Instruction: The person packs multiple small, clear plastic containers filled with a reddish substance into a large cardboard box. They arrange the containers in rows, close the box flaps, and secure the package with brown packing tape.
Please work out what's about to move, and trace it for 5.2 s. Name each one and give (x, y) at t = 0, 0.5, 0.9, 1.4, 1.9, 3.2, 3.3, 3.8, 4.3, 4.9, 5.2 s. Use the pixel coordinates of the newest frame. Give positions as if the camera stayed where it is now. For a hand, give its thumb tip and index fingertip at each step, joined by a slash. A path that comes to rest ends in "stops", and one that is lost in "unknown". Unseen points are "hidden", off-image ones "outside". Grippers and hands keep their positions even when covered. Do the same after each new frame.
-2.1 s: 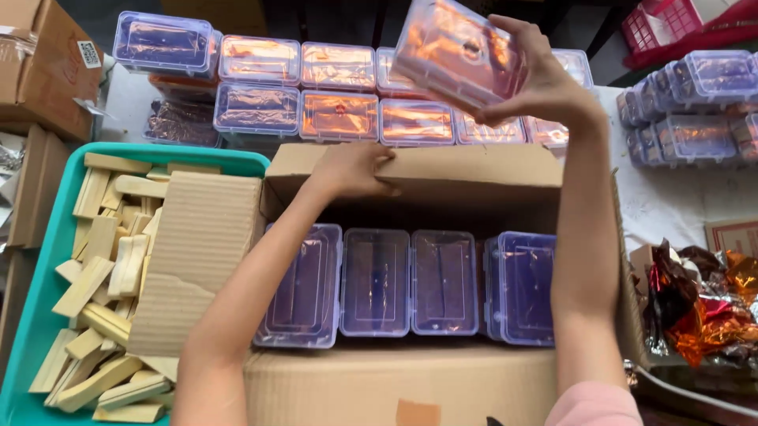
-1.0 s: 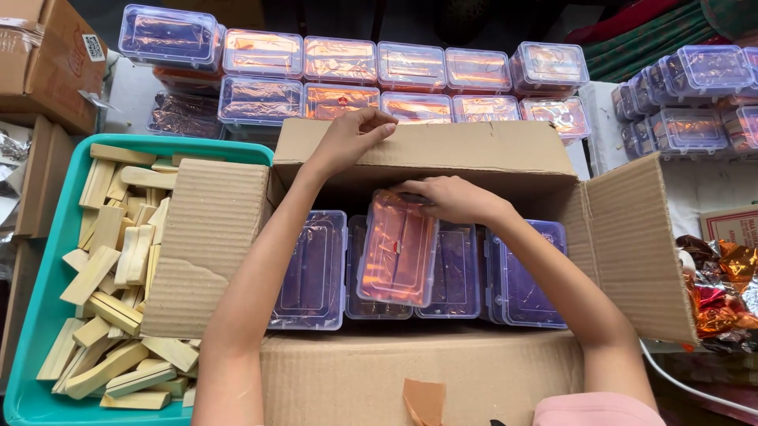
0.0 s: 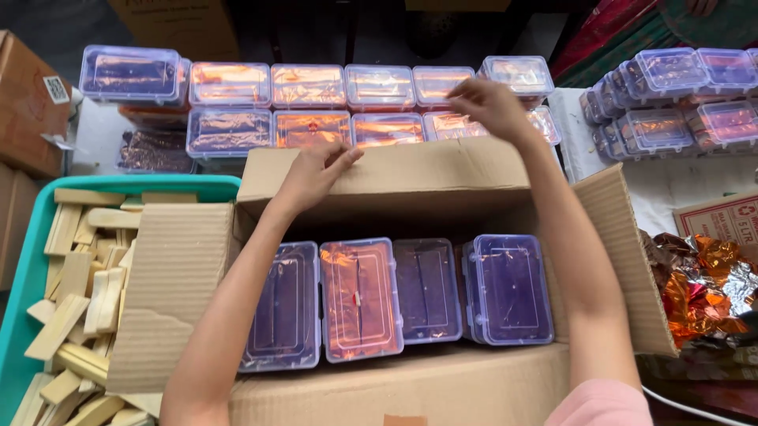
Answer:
clear plastic container with purple contents: (518, 77) (518, 77) (518, 77) (509, 69) (509, 73) (510, 73) (510, 73) (482, 102) stops
clear plastic container with orange foil contents: (541, 125) (541, 125) (541, 125) (527, 116) (528, 119) (520, 119) (520, 119) (520, 119) (527, 124) (523, 124) (518, 114)
large open cardboard box: (397, 290) (390, 269) (391, 267) (389, 265) (389, 265) (385, 260) (386, 262) (390, 268) stops
left hand: (358, 154)/(355, 155) (379, 193)/(356, 175) (375, 193)/(363, 172) (373, 190)/(363, 167) (375, 190)/(363, 167) (371, 186)/(362, 163) (370, 188)/(361, 164) (370, 194)/(358, 168) stops
right hand: (451, 104)/(450, 97) (502, 138)/(507, 119) (483, 124)/(499, 74) (488, 111)/(502, 87) (503, 103)/(508, 96) (498, 108)/(511, 96) (500, 103)/(509, 96) (502, 99)/(523, 90) (507, 125)/(507, 132) (505, 141)/(501, 146) (490, 107)/(511, 83)

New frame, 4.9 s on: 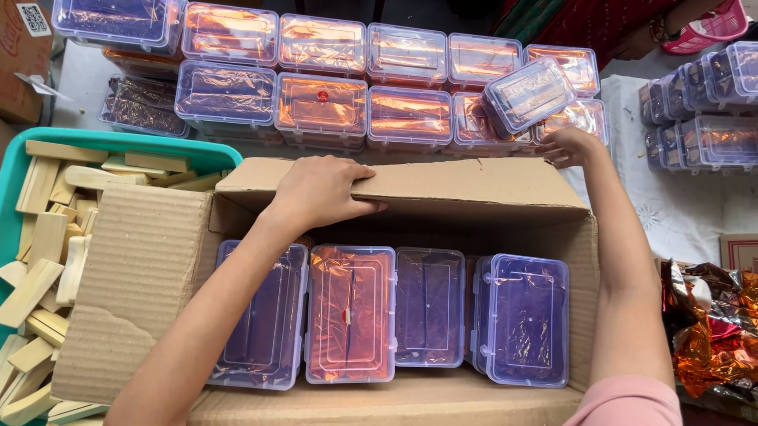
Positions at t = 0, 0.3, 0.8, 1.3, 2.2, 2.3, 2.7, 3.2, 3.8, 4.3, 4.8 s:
clear plastic container with purple contents: (528, 96) (529, 96) (537, 85) (538, 66) (526, 89) (502, 100) (492, 107) (497, 105) (479, 55) (454, 293) (434, 316)
right hand: (545, 139)/(538, 143) (535, 101)/(567, 74) (513, 119)/(520, 85) (542, 80)/(532, 68) (514, 115)/(483, 113) (490, 132)/(467, 112) (492, 153)/(486, 74) (494, 153)/(471, 77) (460, 106)/outside (472, 320)/(400, 315) (478, 327)/(420, 299)

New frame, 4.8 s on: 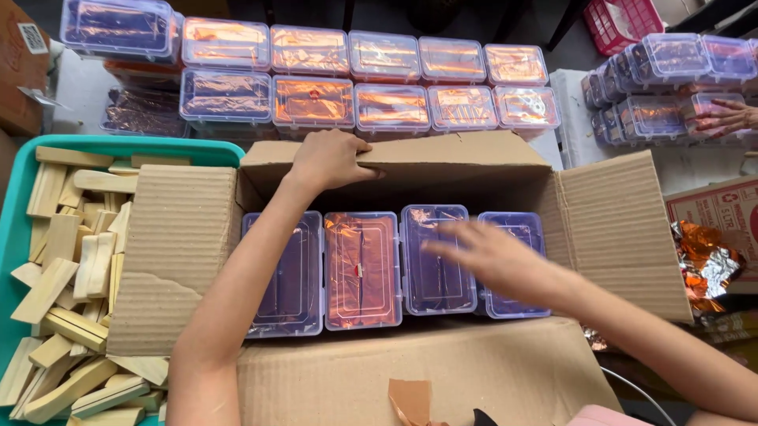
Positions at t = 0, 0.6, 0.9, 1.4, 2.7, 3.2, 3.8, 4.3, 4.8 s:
clear plastic container with purple contents: (117, 26) (117, 26) (117, 26) (117, 26) (128, 29) (30, 44) (472, 200) (526, 241) (532, 250)
large open cardboard box: (397, 254) (394, 253) (398, 252) (410, 244) (392, 233) (426, 254) (418, 261) (418, 253) (416, 270)
strip of brown packing tape: (410, 401) (410, 401) (410, 401) (410, 401) (410, 401) (410, 401) (410, 401) (410, 401) (414, 386)
left hand: (379, 179)/(365, 151) (378, 179)/(364, 149) (381, 177)/(363, 142) (147, 143)/(132, 124) (183, 45)/(163, 33) (43, 113)/(22, 93) (436, 241)/(435, 213) (469, 365)/(468, 326) outside
right hand: (474, 264)/(424, 243) (431, 253)/(424, 200) (411, 127)/(413, 105) (387, 136)/(383, 130) (392, 140)/(392, 130) (409, 146)/(412, 135) (500, 132)/(480, 117) (525, 214)/(524, 177) (534, 223)/(530, 180)

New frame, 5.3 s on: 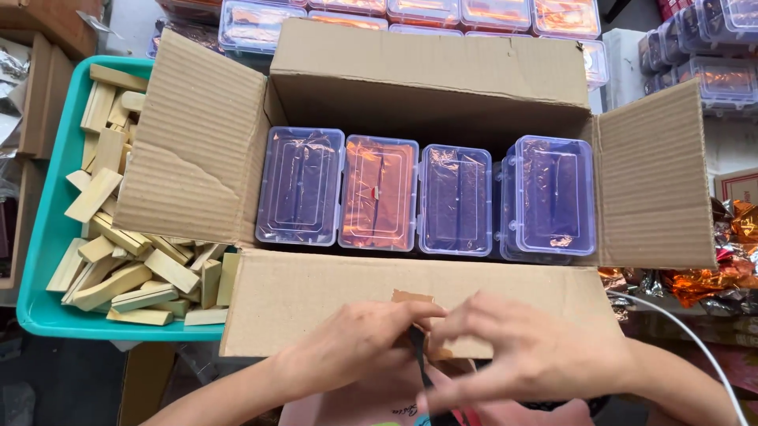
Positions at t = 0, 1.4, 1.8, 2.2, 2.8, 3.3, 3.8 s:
large open cardboard box: (424, 189) (430, 186) (433, 186) (431, 186) (430, 180) stops
strip of brown packing tape: (417, 314) (418, 332) (413, 309) (398, 293) (296, 338) (401, 278) (426, 266)
left hand: (419, 350)/(436, 309) (430, 398)/(438, 355) (388, 326)/(389, 319) (339, 325)/(343, 322) (267, 374)/(260, 347) (422, 283)/(410, 251) (419, 290)/(412, 246)
right hand: (467, 388)/(421, 393) (496, 333)/(478, 306) (505, 301)/(493, 283) (504, 273)/(496, 258) (470, 241)/(463, 226) (426, 287)/(423, 271) (446, 285)/(456, 269)

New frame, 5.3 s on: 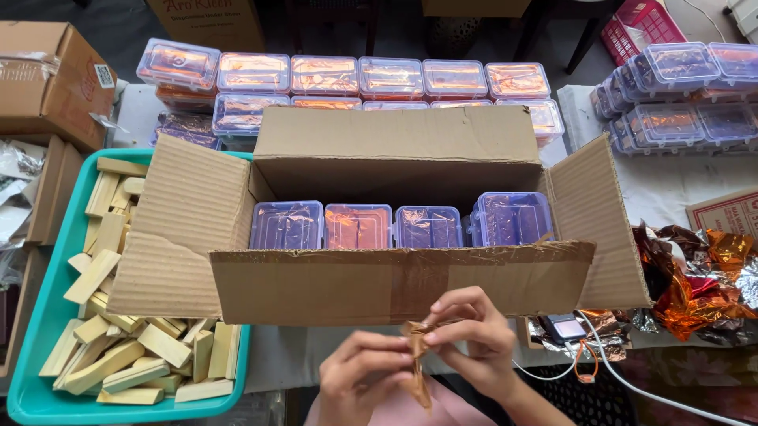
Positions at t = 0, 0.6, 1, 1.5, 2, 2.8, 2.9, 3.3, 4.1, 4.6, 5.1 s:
strip of brown packing tape: (416, 355) (410, 331) (402, 347) (388, 359) (360, 362) (190, 372) (187, 372) (186, 365) hidden hidden hidden
left hand: (414, 383)/(415, 362) (400, 349)/(390, 332) (408, 360)/(393, 345) (393, 360)/(390, 335) (370, 371)/(362, 351) (194, 379)/(178, 360) (195, 376)/(161, 361) (193, 358)/(172, 355) (102, 383)/(91, 356) (229, 282)/(108, 329) (185, 279)/(174, 241)
right hand: (430, 349)/(429, 342) (422, 335)/(422, 325) (404, 350)/(401, 344) (397, 359)/(406, 352) (405, 350)/(390, 340) (398, 356)/(391, 355) (399, 356)/(392, 354) (420, 336)/(415, 329) (475, 367)/(494, 343) (441, 266)/(449, 225) (457, 326)/(481, 308)

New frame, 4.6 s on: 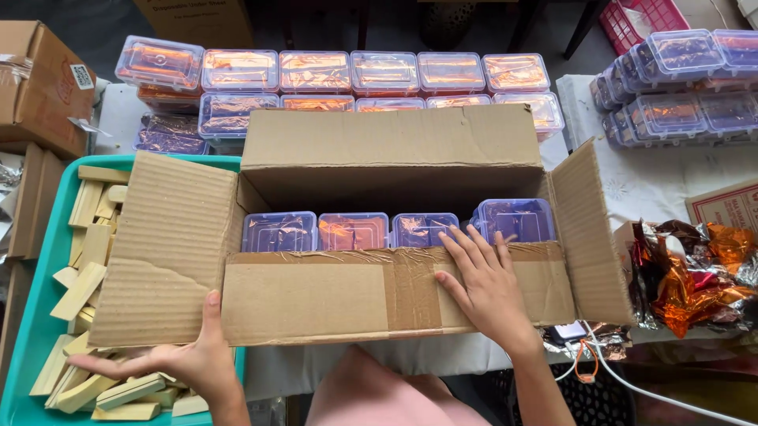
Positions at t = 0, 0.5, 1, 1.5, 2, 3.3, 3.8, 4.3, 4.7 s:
clear plastic container with purple contents: (516, 225) (516, 225) (516, 225) (506, 235) (451, 254) (540, 174) (524, 184) hidden hidden
left hand: (219, 298)/(91, 359) (170, 305)/(153, 269) (449, 266)/(432, 239) (468, 231)/(452, 203) (402, 255)/(386, 216) (503, 177)/(522, 145) (490, 200)/(508, 167) (389, 113)/(382, 106) (218, 105)/(207, 99)
right hand: (438, 273)/(445, 231) (456, 337)/(481, 318) (466, 391)/(476, 376) (466, 385)/(473, 382) (461, 391)/(473, 376) (472, 392)/(477, 381) (472, 382)/(475, 374) (469, 356)/(471, 347) (412, 272)/(419, 235)

